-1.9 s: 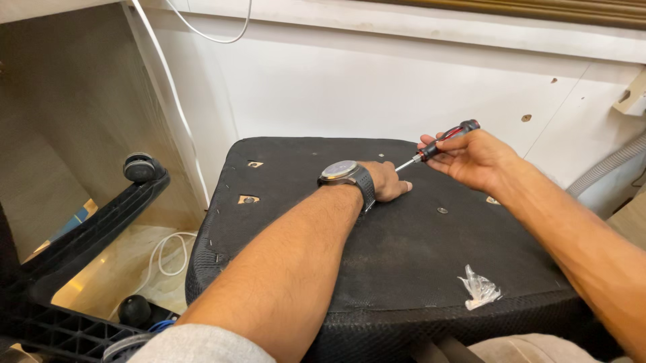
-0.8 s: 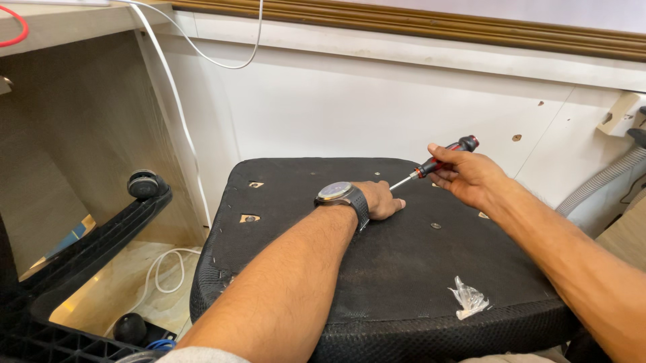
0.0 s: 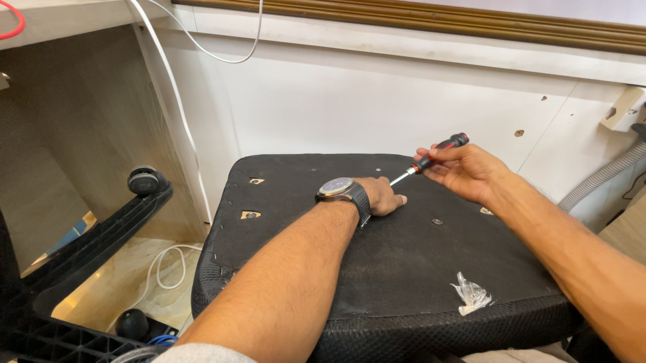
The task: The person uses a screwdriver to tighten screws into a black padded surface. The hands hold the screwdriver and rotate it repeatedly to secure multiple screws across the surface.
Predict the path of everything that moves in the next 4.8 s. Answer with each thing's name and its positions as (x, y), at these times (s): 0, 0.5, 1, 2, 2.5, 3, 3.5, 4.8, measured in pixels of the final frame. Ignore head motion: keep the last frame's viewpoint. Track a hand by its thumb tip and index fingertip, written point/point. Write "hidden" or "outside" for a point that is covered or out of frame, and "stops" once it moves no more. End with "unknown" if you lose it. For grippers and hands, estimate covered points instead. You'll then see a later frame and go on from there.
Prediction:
red and black screwdriver: (430, 158) (430, 149) (442, 152) (560, 198) (507, 127) (443, 118) (441, 134) (441, 141)
black padded chair seat: (378, 244) (378, 244) (378, 244) (399, 252) stops
left hand: (405, 198)/(384, 190) (408, 203)/(386, 200) (393, 194)/(370, 181) (288, 177)/(246, 175) (372, 166)/(362, 158) (411, 180)/(392, 176) (407, 184)/(392, 184) (390, 188)/(386, 190)
right hand: (434, 151)/(436, 149) (430, 146)/(430, 144) (456, 133)/(454, 136) (514, 207)/(530, 209) (479, 113)/(473, 116) (448, 95)/(448, 94) (449, 119)/(449, 113) (445, 130)/(449, 131)

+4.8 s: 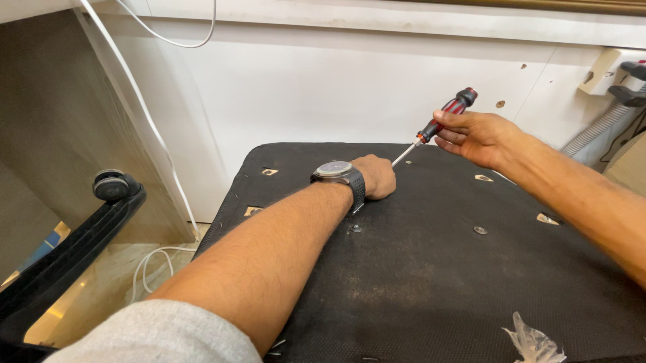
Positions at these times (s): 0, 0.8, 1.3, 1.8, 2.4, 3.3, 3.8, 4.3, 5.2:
right hand: (439, 113)/(442, 115) (436, 105)/(438, 108) (429, 106)/(431, 103) (431, 105)/(429, 107) (428, 107)/(436, 109) (425, 112)/(425, 111) (428, 113)/(425, 106) (427, 104)/(433, 105) (432, 91)/(442, 95)

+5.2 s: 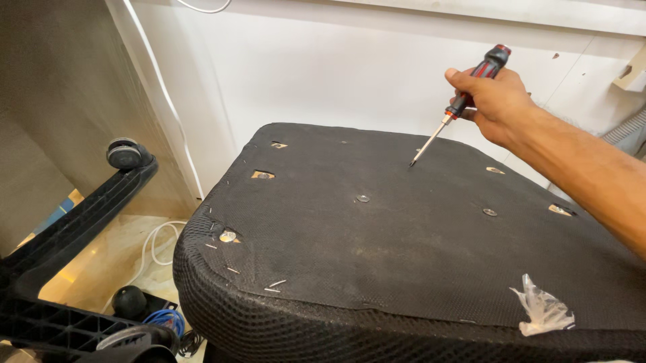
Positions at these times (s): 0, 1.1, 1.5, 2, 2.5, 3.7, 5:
red and black screwdriver: (460, 104) (456, 104) (460, 91) (451, 99) (446, 108) (445, 112) (436, 123)
right hand: (452, 77)/(462, 82) (454, 77)/(455, 76) (460, 72)/(465, 71) (456, 81)/(454, 85) (451, 97)/(447, 90) (450, 100)/(452, 100) (447, 113)/(445, 108)

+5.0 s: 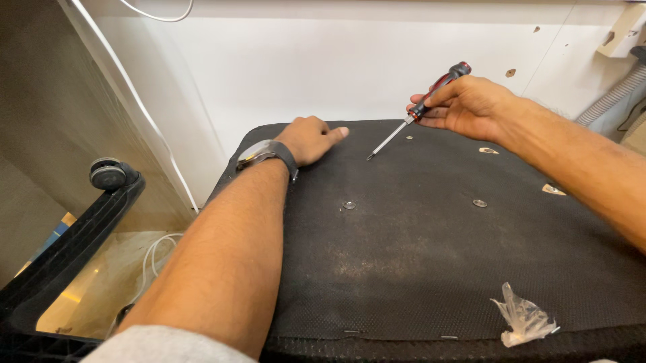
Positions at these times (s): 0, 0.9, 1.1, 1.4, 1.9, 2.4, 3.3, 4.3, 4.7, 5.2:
red and black screwdriver: (420, 109) (425, 102) (429, 101) (430, 100) (427, 103) (419, 97) (419, 94) (422, 100) stops
left hand: (345, 131)/(328, 141) (407, 158)/(380, 156) (409, 158)/(383, 158) (410, 158)/(384, 162) (404, 158)/(380, 167) stops
right hand: (429, 98)/(427, 93) (429, 89)/(426, 82) (429, 87)/(429, 85) (434, 87)/(431, 82) (424, 82)/(431, 85) (422, 94)/(417, 80) (418, 85)/(418, 84) (417, 81)/(421, 86) stops

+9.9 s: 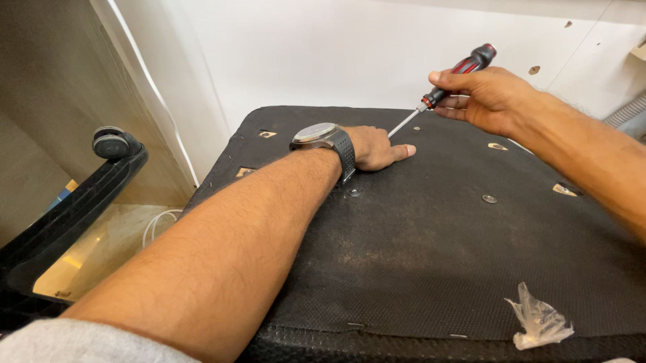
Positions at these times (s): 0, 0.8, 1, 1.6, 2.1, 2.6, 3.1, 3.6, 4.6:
right hand: (438, 78)/(440, 79) (433, 76)/(438, 78) (438, 82)/(432, 69) (434, 76)/(435, 75) (433, 73)/(431, 65) (436, 80)/(427, 66) (431, 76)/(433, 73) (435, 79)/(427, 65) (436, 76)/(431, 69)

